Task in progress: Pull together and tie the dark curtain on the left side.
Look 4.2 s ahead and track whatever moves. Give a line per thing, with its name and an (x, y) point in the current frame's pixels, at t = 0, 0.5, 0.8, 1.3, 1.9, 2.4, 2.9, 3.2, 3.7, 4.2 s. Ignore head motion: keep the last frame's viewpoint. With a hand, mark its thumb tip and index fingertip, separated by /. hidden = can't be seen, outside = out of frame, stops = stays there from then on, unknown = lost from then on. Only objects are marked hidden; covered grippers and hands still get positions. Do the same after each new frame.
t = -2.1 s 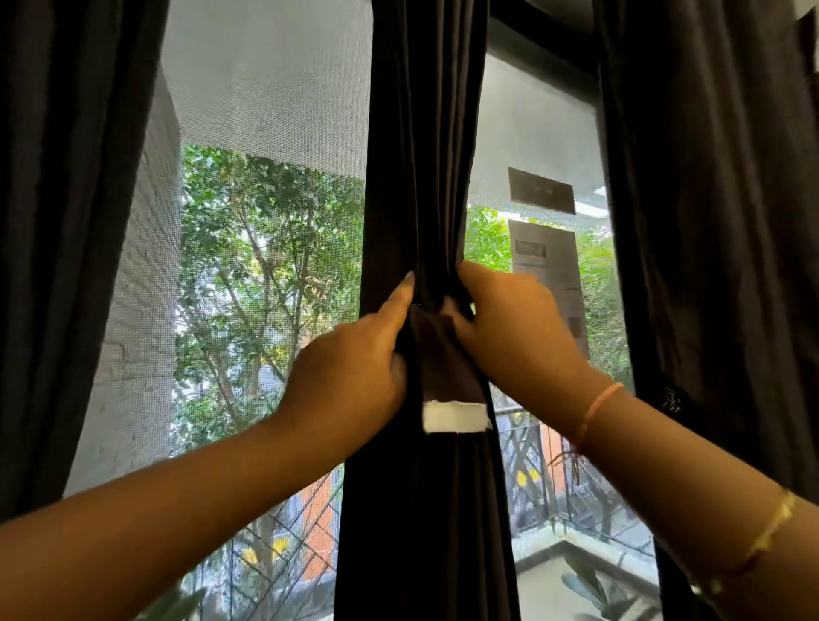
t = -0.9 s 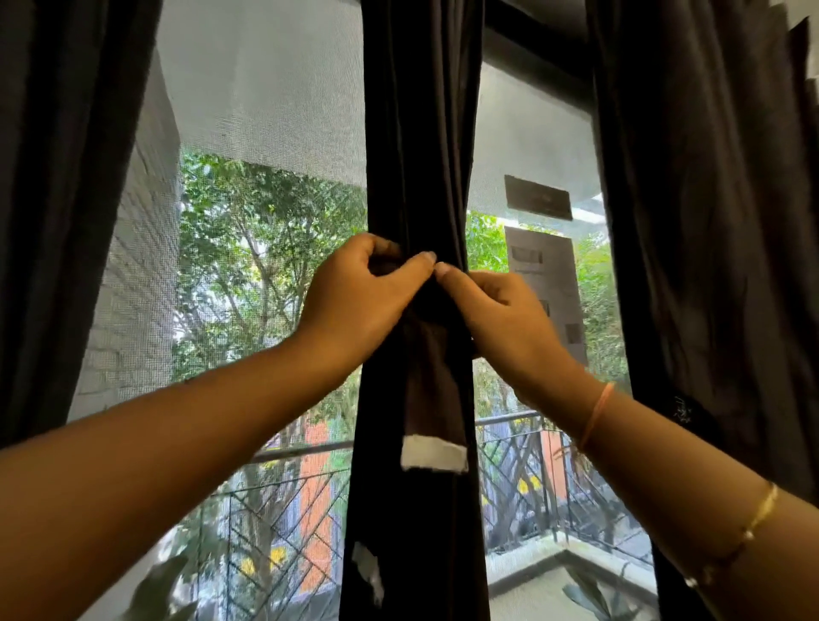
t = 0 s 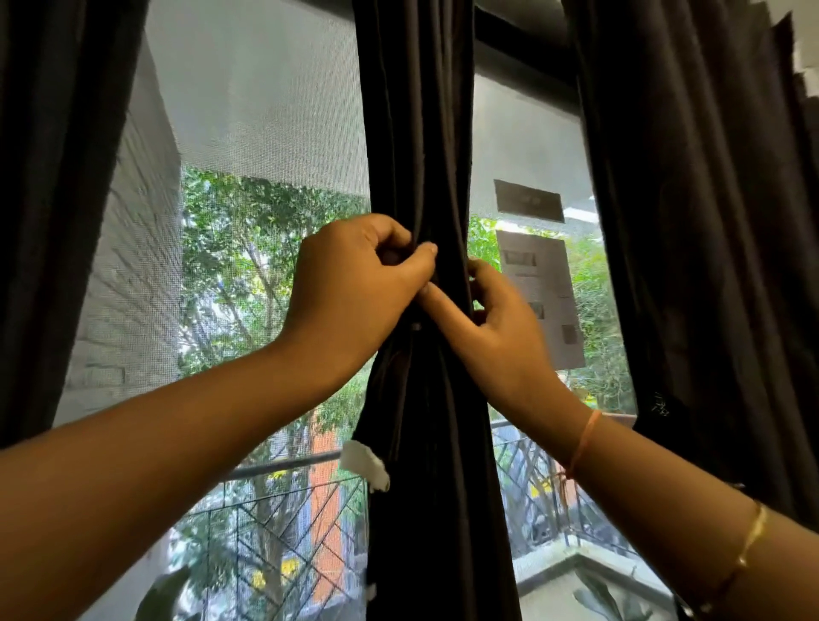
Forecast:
dark brown curtain with white-tipped tie: (433, 292) (425, 286) (424, 287) (433, 287) (428, 298) (441, 305) (442, 317) (442, 299) (450, 302) (442, 286)
dark tieback strap with white ends: (386, 391) (360, 398) (376, 399) (368, 396) (385, 390) (395, 387) (414, 379) (465, 386) (433, 377) (433, 345)
left hand: (433, 239)/(423, 265) (413, 259)/(419, 241) (439, 237)/(421, 254) (412, 258)/(393, 201) (462, 255)/(425, 253) (454, 257)/(441, 260) (433, 299)/(467, 267) (447, 324)/(441, 322) (440, 298)/(420, 291) (434, 300)/(431, 335)
right hand: (414, 281)/(422, 262) (426, 293)/(437, 289) (415, 304)/(415, 294) (462, 280)/(476, 284) (437, 305)/(451, 308) (454, 290)/(474, 248) (438, 232)/(451, 251) (459, 236)/(445, 242) (449, 224)/(449, 236) (429, 236)/(421, 246)

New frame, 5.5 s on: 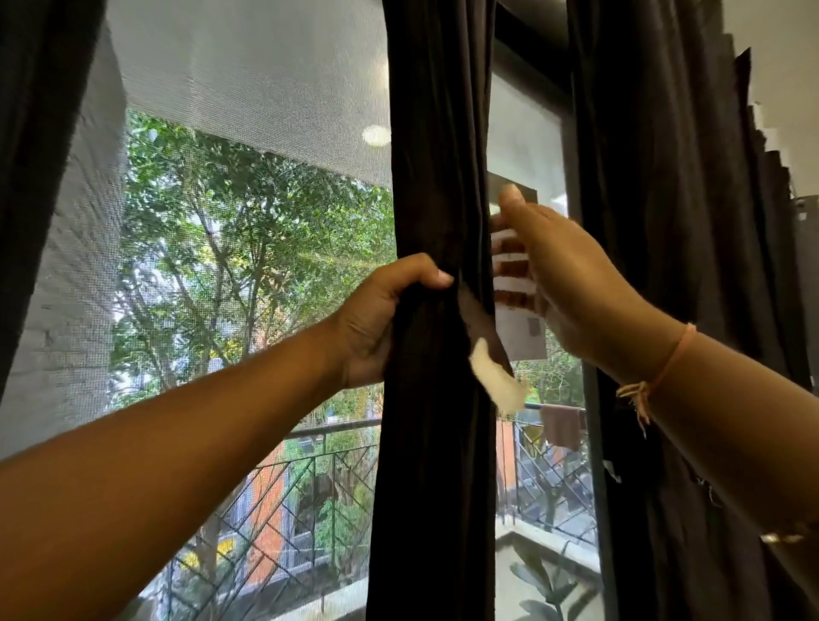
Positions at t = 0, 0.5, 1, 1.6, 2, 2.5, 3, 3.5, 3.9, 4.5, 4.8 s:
dark brown curtain with white-tipped tie: (440, 294) (438, 294) (468, 288) (420, 314) (427, 317) (418, 283) (419, 283) (432, 267) (421, 289) stops
dark tieback strap with white ends: (479, 327) (466, 332) (479, 339) (408, 364) (363, 354) (448, 339) (435, 339) (459, 284) (457, 269) (400, 291) (429, 278)
left hand: (447, 291)/(471, 305) (455, 289)/(473, 300) (459, 295)/(476, 314) (457, 249)/(477, 332) (438, 275)/(425, 324) (418, 266)/(468, 309) (433, 271)/(479, 299) (474, 321)/(464, 318) (441, 272)/(444, 255) (428, 288)/(419, 293) (436, 318)/(441, 297)
right hand: (496, 196)/(471, 228) (455, 360)/(431, 358) (544, 259)/(546, 270) (434, 272)/(453, 257) (475, 224)/(490, 270) (415, 238)/(426, 328) (399, 314)/(428, 341) (466, 260)/(457, 284) (459, 265)/(462, 262) (429, 311)/(406, 311) (434, 221)/(392, 220)

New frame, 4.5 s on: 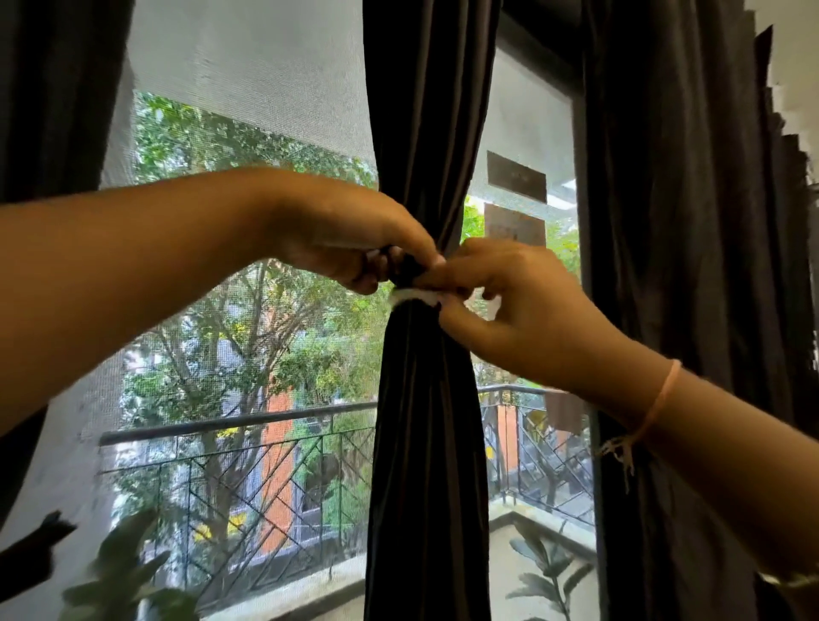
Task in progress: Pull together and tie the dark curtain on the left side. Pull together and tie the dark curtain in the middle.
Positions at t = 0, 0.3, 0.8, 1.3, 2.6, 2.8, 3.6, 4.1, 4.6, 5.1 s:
dark tieback strap with white ends: (409, 271) (437, 260) (421, 235) (428, 266) (427, 282) stops
dark brown patterned curtain: (665, 262) (665, 262) (665, 262) (665, 262) (665, 262) (665, 262) (739, 376) (690, 355) (640, 317) (606, 258)
left hand: (435, 269)/(427, 274) (443, 297)/(448, 277) (423, 226)/(388, 212) (404, 271)/(406, 230) (496, 417)/(498, 401) (560, 445)/(558, 417) (689, 332)/(661, 318) (599, 323)/(618, 272) (608, 264)/(608, 238) (631, 197)/(648, 147)
right hand: (436, 290)/(415, 289) (443, 206)/(403, 204) (404, 188)/(411, 241) (466, 229)/(480, 246) (527, 294)/(525, 289) (605, 336)/(601, 333) (645, 358)/(663, 341) (675, 322)/(683, 306) (661, 263)/(639, 247) (635, 211)/(651, 160)

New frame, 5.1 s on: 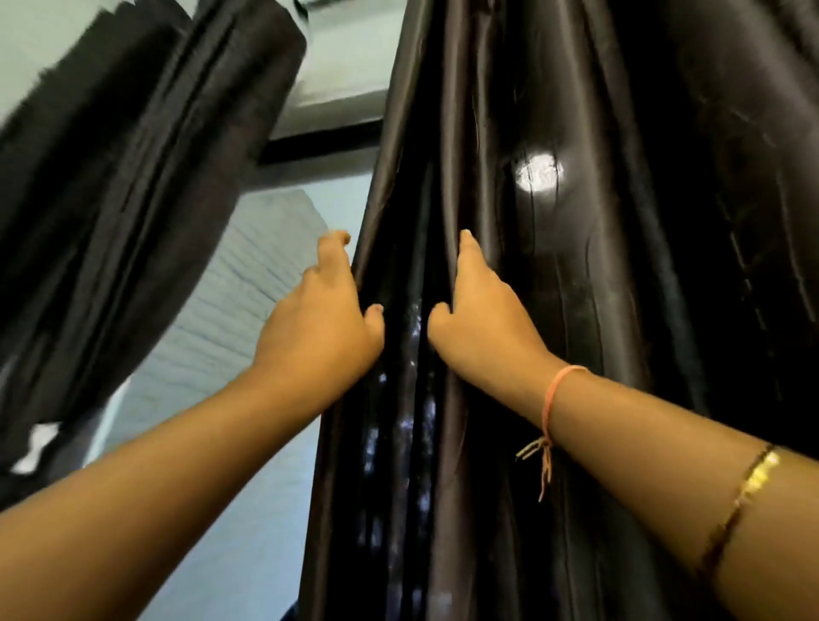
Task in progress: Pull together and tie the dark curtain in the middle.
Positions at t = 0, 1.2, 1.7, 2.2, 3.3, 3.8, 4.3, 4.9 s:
dark brown patterned curtain: (499, 384) (342, 401) (380, 472) (409, 550) outside outside outside outside
left hand: (375, 298)/(342, 234) (241, 322)/(243, 270) (264, 404)/(281, 352) (187, 552)/(173, 513) outside outside outside/(129, 616) outside/(28, 564)
right hand: (428, 308)/(455, 221) (272, 286)/(292, 220) (274, 358)/(290, 314) (254, 543)/(286, 571) outside outside/(459, 578) outside outside/(239, 530)

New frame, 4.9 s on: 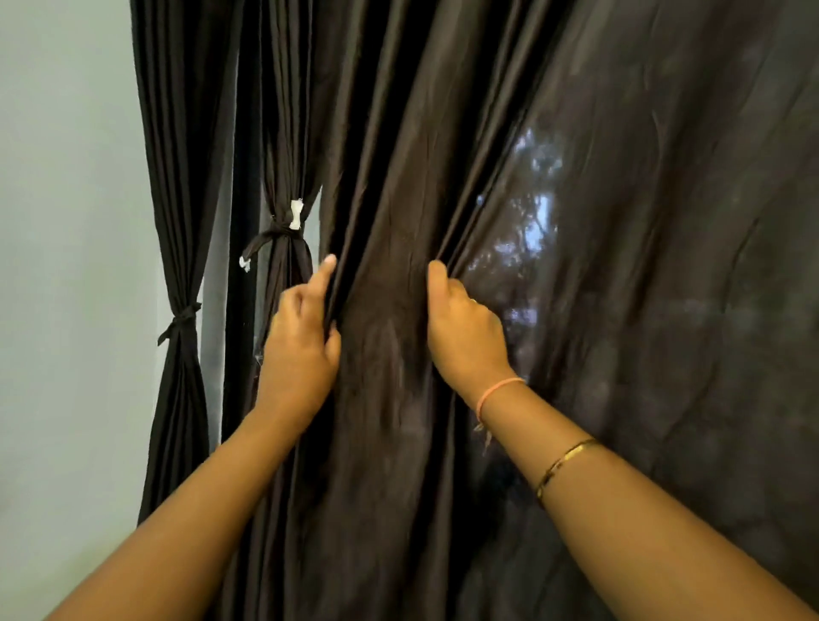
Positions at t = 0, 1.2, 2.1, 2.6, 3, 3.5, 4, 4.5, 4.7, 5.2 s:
dark brown patterned curtain: (525, 327) (598, 327) (701, 148) (732, 89) (628, 84) (472, 96) (586, 15) outside outside (645, 156)
left hand: (332, 326)/(329, 255) (450, 352)/(460, 315) (538, 178)/(528, 78) (554, 141)/(553, 97) (493, 144)/(500, 126) (411, 137)/(388, 50) (590, 87)/outside outside (673, 75)/outside (595, 174)/(571, 109)
right hand: (448, 305)/(428, 254) (457, 382)/(464, 301) (713, 31)/outside outside outside outside outside outside outside outside

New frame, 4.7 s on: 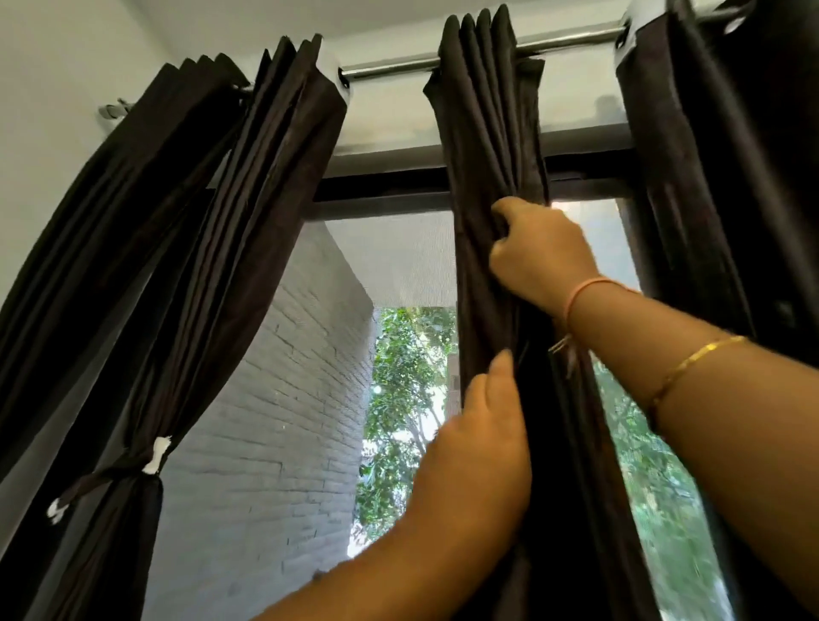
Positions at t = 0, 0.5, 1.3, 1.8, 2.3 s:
dark brown patterned curtain: (531, 352) (504, 452) (512, 532) (515, 616) outside
left hand: (512, 408)/(515, 334) (466, 467)/(443, 406) (482, 556)/(473, 526) outside/(498, 553) outside
right hand: (507, 239)/(499, 209) (468, 336)/(518, 309) (539, 547)/(547, 478) outside/(510, 602) outside

